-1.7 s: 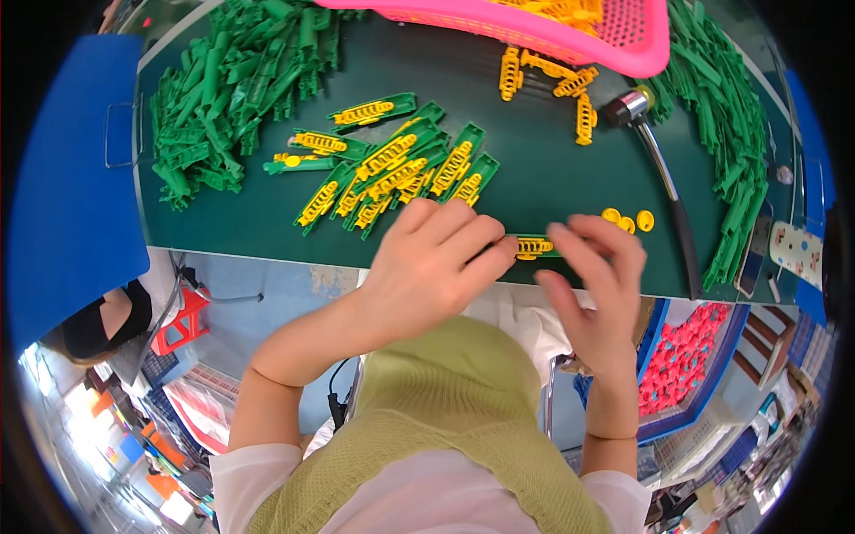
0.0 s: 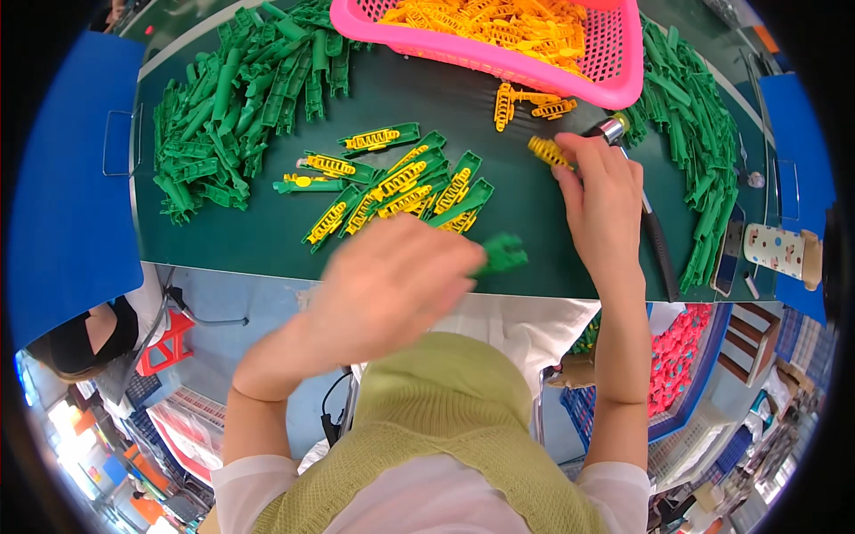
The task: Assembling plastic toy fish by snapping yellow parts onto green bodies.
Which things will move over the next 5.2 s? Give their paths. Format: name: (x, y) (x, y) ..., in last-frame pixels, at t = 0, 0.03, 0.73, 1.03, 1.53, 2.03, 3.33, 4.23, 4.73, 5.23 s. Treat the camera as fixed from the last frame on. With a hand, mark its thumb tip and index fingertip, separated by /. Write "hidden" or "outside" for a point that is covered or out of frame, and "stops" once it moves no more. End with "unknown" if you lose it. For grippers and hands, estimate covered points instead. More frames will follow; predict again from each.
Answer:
green plastic fish body: (492, 256) (509, 265) (524, 264) (529, 263) (531, 270) (521, 269) (526, 263) (436, 226) stops
yellow ribbed plastic part: (550, 154) (547, 165) (593, 217) (614, 250) (560, 280) (527, 275) (523, 266) (429, 230) stops
left hand: (430, 266)/(441, 236) (453, 281)/(472, 256) (495, 272)/(522, 252) (511, 262)/(533, 232) (498, 290)/(519, 255) (492, 285)/(512, 251) (478, 286)/(494, 269) (263, 154)/(252, 146) (253, 138)/(252, 126) (239, 175)/(217, 167)
right hand: (565, 168)/(569, 147) (564, 173)/(566, 150) (581, 234)/(595, 227) (599, 259)/(620, 228) (556, 300)/(572, 279) (530, 294)/(533, 269) (552, 282)/(568, 251) (551, 262)/(550, 252) (550, 256)/(548, 244) (545, 152)/(532, 125)

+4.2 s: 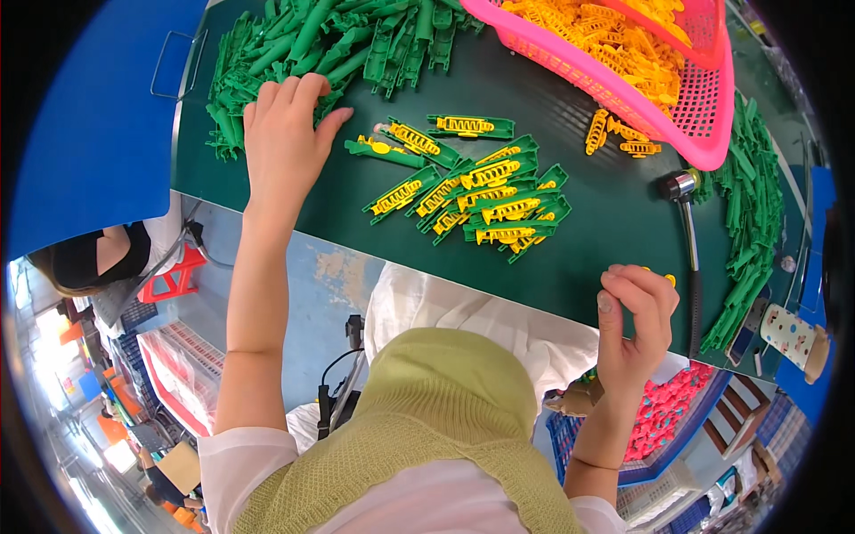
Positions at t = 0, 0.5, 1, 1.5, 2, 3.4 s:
green plastic fish body: hidden (336, 90) (367, 85) (569, 295) (572, 288) (553, 283)
yellow ribbed plastic part: (597, 131) (597, 131) (597, 131) (618, 206) (618, 233) (563, 290)
left hand: (335, 109)/(326, 97) (330, 90)/(333, 77) (327, 123)/(305, 106) (532, 315)/(552, 294) (537, 298)/(561, 277) (526, 301)/(552, 288)
right hand: (603, 294)/(606, 285) (604, 287)/(607, 277) (622, 186)/(618, 158) (607, 226)/(612, 209) (615, 248)/(626, 234) (558, 306)/(571, 286)

